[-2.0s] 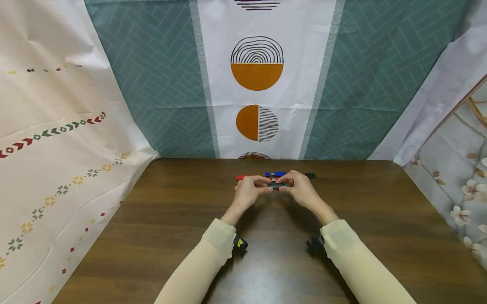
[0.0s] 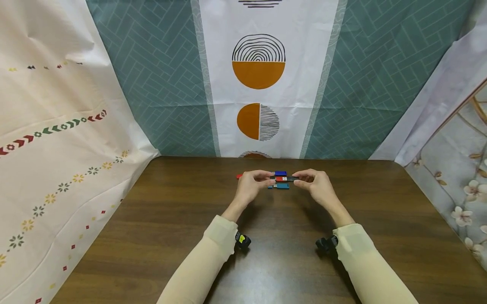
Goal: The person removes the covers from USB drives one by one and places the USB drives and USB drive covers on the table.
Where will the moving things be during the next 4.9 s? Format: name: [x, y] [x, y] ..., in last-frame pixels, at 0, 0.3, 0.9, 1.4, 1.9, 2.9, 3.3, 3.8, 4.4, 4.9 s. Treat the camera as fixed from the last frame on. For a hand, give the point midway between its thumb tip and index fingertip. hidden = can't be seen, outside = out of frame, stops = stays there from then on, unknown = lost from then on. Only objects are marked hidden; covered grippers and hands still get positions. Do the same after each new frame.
black USB drive: [291, 179] [292, 178] [308, 175] [310, 174] [312, 178] stops
black USB drive cover: [273, 178] [275, 177] [288, 174] [297, 173] [300, 177] [299, 180] [299, 179] [298, 181] [298, 181] hidden
left hand: [272, 178] [275, 177] [289, 173] [297, 173] [299, 177] [299, 180] [299, 179] [288, 174] [268, 169] [254, 169]
right hand: [293, 179] [295, 178] [309, 175] [312, 174] [312, 177] [311, 180] [311, 180] [309, 176] [298, 174] [287, 172]

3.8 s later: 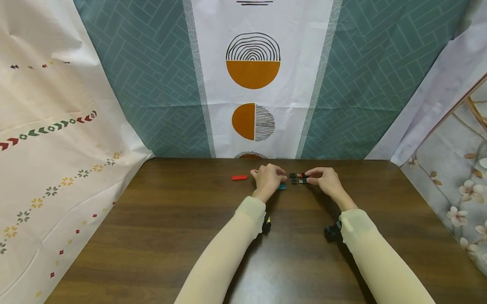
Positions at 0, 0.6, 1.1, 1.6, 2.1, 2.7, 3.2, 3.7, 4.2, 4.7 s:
red USB drive: [242, 177] [242, 177] [242, 177] [242, 177] [242, 177] [241, 177] [241, 176] [242, 175] [250, 175] [259, 176]
red USB drive cover: [234, 178] hidden hidden hidden [235, 177] [234, 178] [234, 178] [236, 177] [244, 176] [252, 178]
left hand: [284, 175] [263, 170] [249, 170] [240, 173] [236, 176] [236, 176] [236, 178] [237, 177] [245, 177] [254, 178]
right hand: [305, 177] [294, 175] [282, 173] [275, 173] [267, 175] [263, 176] [259, 176] [257, 177] [261, 176] [270, 177]

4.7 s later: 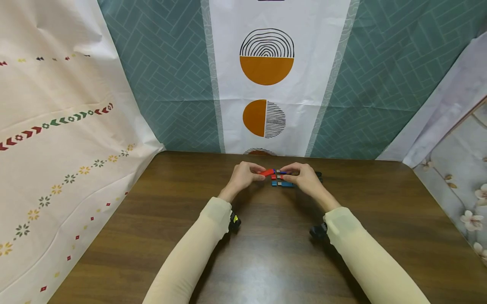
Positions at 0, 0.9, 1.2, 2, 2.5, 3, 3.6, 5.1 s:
red USB drive: [269, 172] [286, 180] [289, 181] [292, 180] [293, 181] [293, 180] [302, 177] [318, 185]
red USB drive cover: [262, 174] [277, 180] [280, 181] [283, 180] [283, 180] [279, 179] [286, 176] [302, 185]
left hand: [263, 174] [279, 182] [283, 182] [283, 182] [283, 182] [280, 180] [286, 177] [303, 185]
right hand: [279, 174] [286, 180] [288, 182] [292, 181] [292, 182] [295, 181] [304, 178] [319, 185]

